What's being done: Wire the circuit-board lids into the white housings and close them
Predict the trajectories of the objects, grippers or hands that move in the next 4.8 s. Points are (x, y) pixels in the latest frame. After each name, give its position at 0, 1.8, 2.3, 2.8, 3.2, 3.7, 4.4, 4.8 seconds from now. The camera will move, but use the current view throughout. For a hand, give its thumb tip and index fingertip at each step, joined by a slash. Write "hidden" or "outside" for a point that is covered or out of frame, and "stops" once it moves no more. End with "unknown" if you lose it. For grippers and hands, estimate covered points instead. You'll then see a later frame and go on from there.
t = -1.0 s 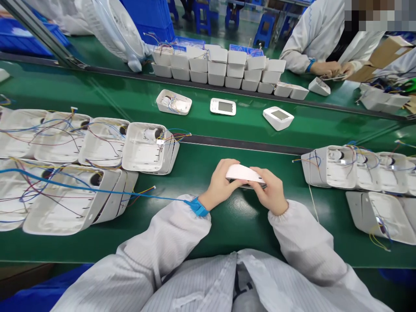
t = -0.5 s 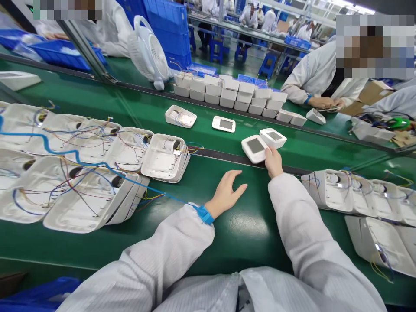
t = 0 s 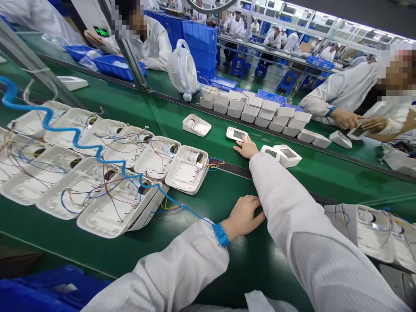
white circuit-board lid with display: (237, 135) (365, 217) (381, 220) (356, 213) (352, 216) (344, 238) (318, 223) (322, 234)
white housing with wires: (196, 126) hidden hidden hidden (285, 253) (293, 251) stops
right hand: (233, 147)/(235, 144) (296, 200)/(290, 193) (304, 198)/(303, 189) (304, 199)/(305, 190) (307, 201)/(306, 192) (294, 227)/(290, 215) (283, 219)/(279, 216) (296, 233)/(290, 234)

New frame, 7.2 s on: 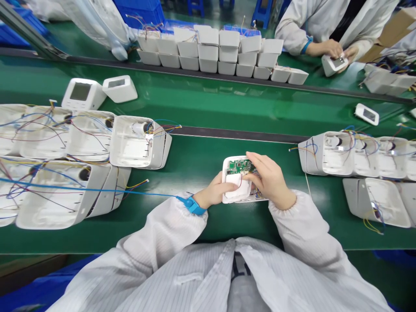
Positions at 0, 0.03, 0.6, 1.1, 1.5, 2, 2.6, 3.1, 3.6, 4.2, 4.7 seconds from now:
white circuit-board lid with display: (238, 178) (238, 178) (236, 178) (237, 178) (247, 168) (237, 163) (229, 162) (231, 161) (235, 162) (234, 162) (241, 167)
left hand: (241, 188)/(248, 174) (241, 188)/(248, 174) (238, 186)/(246, 176) (238, 186)/(245, 174) (214, 161)/(236, 155) (246, 184)/(237, 147) (237, 184)/(240, 160) (237, 181)/(241, 161) (241, 181)/(245, 160) (239, 183)/(242, 159) (246, 190)/(243, 155)
right hand: (242, 176)/(244, 155) (242, 175)/(244, 155) (242, 171)/(245, 156) (242, 171)/(243, 155) (252, 171)/(253, 170) (254, 165)/(255, 162) (239, 169)/(240, 170) (240, 169)/(238, 170) (241, 168)/(241, 172) (245, 183)/(242, 178) (247, 175)/(243, 178)

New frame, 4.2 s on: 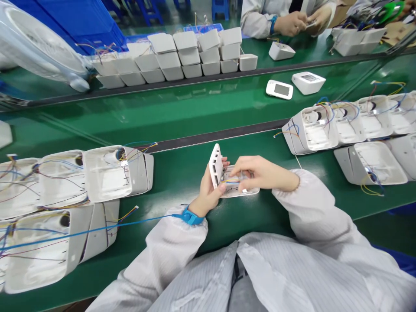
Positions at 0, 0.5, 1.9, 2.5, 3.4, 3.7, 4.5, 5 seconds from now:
white circuit-board lid with display: (216, 166) (224, 168) (237, 185) (213, 182) (209, 186) (203, 181) (193, 185) (194, 186)
white housing with wires: (239, 184) (239, 184) (240, 190) (223, 182) (221, 185) (213, 180) (202, 171) (197, 180)
left hand: (225, 186)/(224, 161) (234, 191)/(224, 157) (248, 209)/(243, 167) (228, 178)/(222, 158) (229, 181)/(227, 167) (221, 174)/(221, 162) (213, 177)/(196, 150) (229, 183)/(214, 163)
right hand: (231, 184)/(229, 179) (236, 174)/(233, 178) (230, 158)/(229, 161) (235, 160)/(230, 149) (233, 164)/(234, 160) (234, 159)/(231, 149) (230, 171)/(235, 159) (227, 178)/(221, 166)

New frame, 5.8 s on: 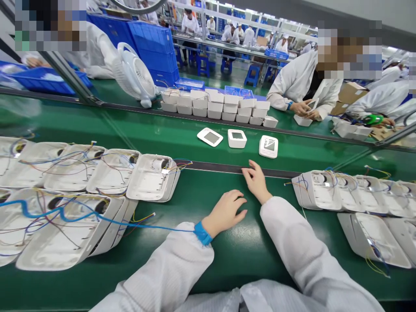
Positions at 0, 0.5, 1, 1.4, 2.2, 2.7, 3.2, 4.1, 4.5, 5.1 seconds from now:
white circuit-board lid with display: (210, 137) (199, 134) (236, 175) (287, 212) (288, 204) (265, 199) (278, 203) (272, 200) (275, 202) (270, 204)
white housing with wires: (380, 237) (380, 237) (380, 237) (380, 237) (409, 269) (256, 225) stops
left hand: (246, 211)/(248, 203) (243, 213)/(251, 205) (223, 184)/(226, 179) (235, 191)/(246, 193) (232, 191)/(246, 192) (224, 197)/(238, 188) (233, 203)/(248, 200) (239, 209)/(244, 198) (243, 214)/(247, 204) (246, 222)/(247, 214)
right hand: (244, 170)/(242, 170) (201, 148)/(201, 143) (238, 184)/(234, 177) (286, 226)/(280, 223) (388, 262)/(401, 273) (282, 221)/(273, 215) (276, 219)/(272, 219) (251, 213)/(246, 212) (249, 212)/(251, 214) (249, 208)/(251, 212)

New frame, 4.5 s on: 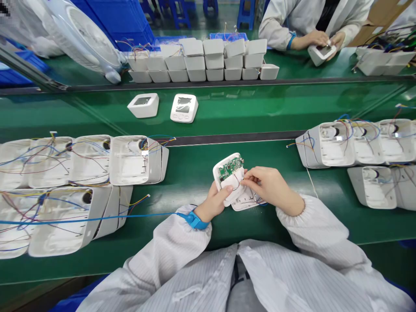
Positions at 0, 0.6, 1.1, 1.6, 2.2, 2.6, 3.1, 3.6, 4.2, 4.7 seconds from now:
white circuit-board lid with display: (229, 178) (233, 178) (233, 178) (237, 182) (238, 183) (248, 166) (229, 174) stops
left hand: (234, 186)/(240, 174) (239, 192)/(241, 184) (239, 192)/(241, 184) (239, 196)/(242, 185) (239, 197)/(243, 185) (240, 193)/(235, 162) (237, 198)/(227, 161) (232, 195)/(235, 168) (231, 195)/(234, 167) (232, 193)/(238, 168)
right hand: (242, 182)/(246, 183) (241, 178)/(244, 182) (242, 177)/(245, 182) (243, 184)/(241, 163) (242, 184)/(241, 162) (246, 180)/(242, 187) (247, 178)/(248, 181) (247, 181)/(245, 182) (238, 178)/(240, 179) (239, 178)/(240, 181)

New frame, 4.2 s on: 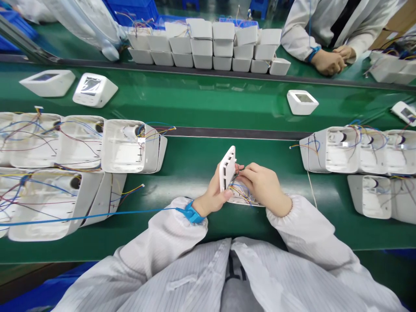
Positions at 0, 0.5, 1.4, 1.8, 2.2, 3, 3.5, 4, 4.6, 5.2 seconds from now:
white circuit-board lid with display: (228, 169) (230, 168) (235, 168) (234, 167) (235, 168) (246, 182) (252, 186) (247, 178) (243, 180) (243, 180)
white housing with wires: (244, 192) (244, 192) (244, 192) (244, 192) (244, 192) (244, 192) (252, 192) (247, 184) (242, 184) (243, 185)
left hand: (230, 194)/(235, 164) (232, 191)/(239, 166) (235, 191)/(240, 164) (235, 188)/(241, 165) (236, 190)/(240, 163) (244, 201)/(251, 165) (249, 209)/(258, 173) (251, 196)/(249, 164) (239, 177)/(240, 170) (237, 173)/(240, 167)
right hand: (238, 175)/(240, 177) (239, 176)/(239, 179) (238, 177)/(241, 180) (250, 171)/(251, 169) (247, 196)/(246, 197) (249, 174)/(246, 175) (256, 160)/(249, 157) (252, 158)/(252, 147) (249, 165)/(247, 156) (252, 162)/(250, 151)

